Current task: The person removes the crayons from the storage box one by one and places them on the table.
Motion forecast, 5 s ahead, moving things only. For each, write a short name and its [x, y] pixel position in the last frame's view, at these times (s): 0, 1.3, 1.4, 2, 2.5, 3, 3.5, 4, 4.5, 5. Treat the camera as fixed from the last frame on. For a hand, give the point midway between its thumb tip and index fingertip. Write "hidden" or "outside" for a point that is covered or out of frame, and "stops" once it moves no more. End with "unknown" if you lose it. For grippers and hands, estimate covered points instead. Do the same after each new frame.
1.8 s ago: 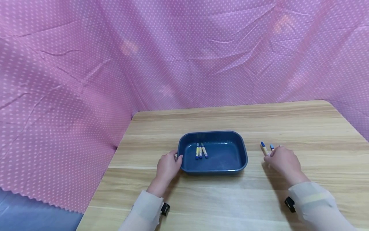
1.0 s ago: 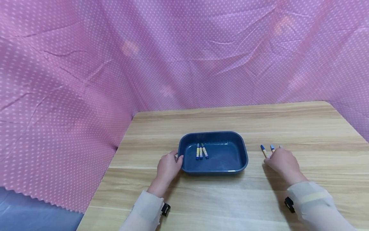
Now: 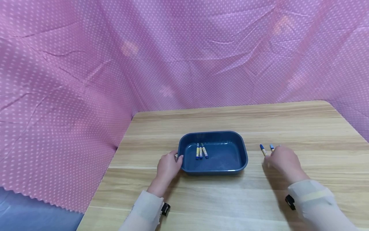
right hand: [266, 163] [256, 133] [254, 132] [240, 129] [226, 132] [215, 137] [209, 142] [206, 148] [204, 152] [202, 153]

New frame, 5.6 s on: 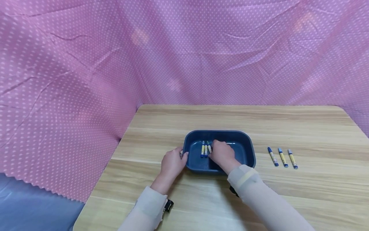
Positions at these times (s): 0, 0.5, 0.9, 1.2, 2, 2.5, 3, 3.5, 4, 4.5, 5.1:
green crayon with yellow wrapper: [210, 149] [211, 148] [212, 148] [213, 147] [213, 139] [223, 132] [238, 125] [260, 129] [266, 145] [268, 151] [267, 154]
right hand: [208, 152] [210, 156] [213, 155] [213, 154] [214, 144] [224, 138] [239, 132] [260, 136] [264, 151] [266, 158] [267, 162]

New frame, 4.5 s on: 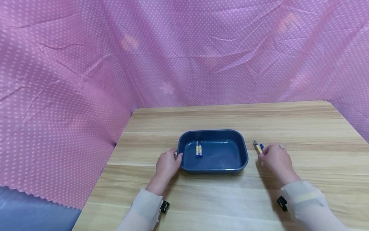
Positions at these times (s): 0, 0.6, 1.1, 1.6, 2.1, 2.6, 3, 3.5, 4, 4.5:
right hand: [258, 156] [259, 160] [261, 161] [261, 160] [263, 141] [255, 132] [245, 128] [230, 126] [215, 131] [207, 136]

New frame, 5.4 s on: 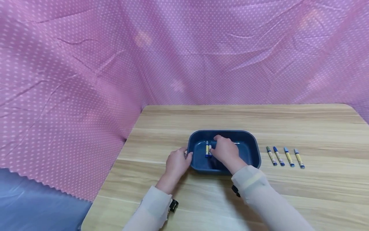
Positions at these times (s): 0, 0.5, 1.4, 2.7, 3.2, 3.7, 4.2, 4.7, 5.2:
dark crayon with yellow wrapper: [210, 149] [210, 149] [210, 149] [215, 148] [216, 140] [233, 126] [254, 124] [270, 134] [269, 147]
right hand: [209, 143] [208, 146] [209, 152] [214, 154] [217, 149] [232, 135] [253, 133] [269, 143] [265, 155]

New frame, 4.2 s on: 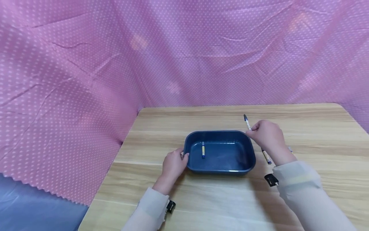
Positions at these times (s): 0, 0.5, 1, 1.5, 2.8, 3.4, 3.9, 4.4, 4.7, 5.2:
dark crayon with yellow wrapper: [248, 124] [263, 133] [262, 145] [261, 151] [259, 154] stops
right hand: [247, 132] [262, 142] [260, 154] [260, 160] [259, 164] [258, 143] [246, 121] [233, 117] [224, 119] [214, 127]

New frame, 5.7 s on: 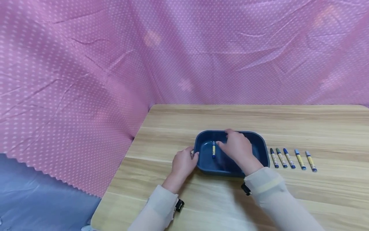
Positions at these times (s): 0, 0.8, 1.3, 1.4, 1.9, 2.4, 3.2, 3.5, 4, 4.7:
gray-blue crayon with yellow wrapper: [214, 150] [214, 150] [214, 149] [214, 149] [213, 149] [213, 149] [216, 143] [217, 138] [229, 128] [252, 127]
right hand: [218, 137] [212, 148] [211, 149] [210, 149] [212, 150] [212, 153] [217, 150] [216, 143] [227, 133] [252, 132]

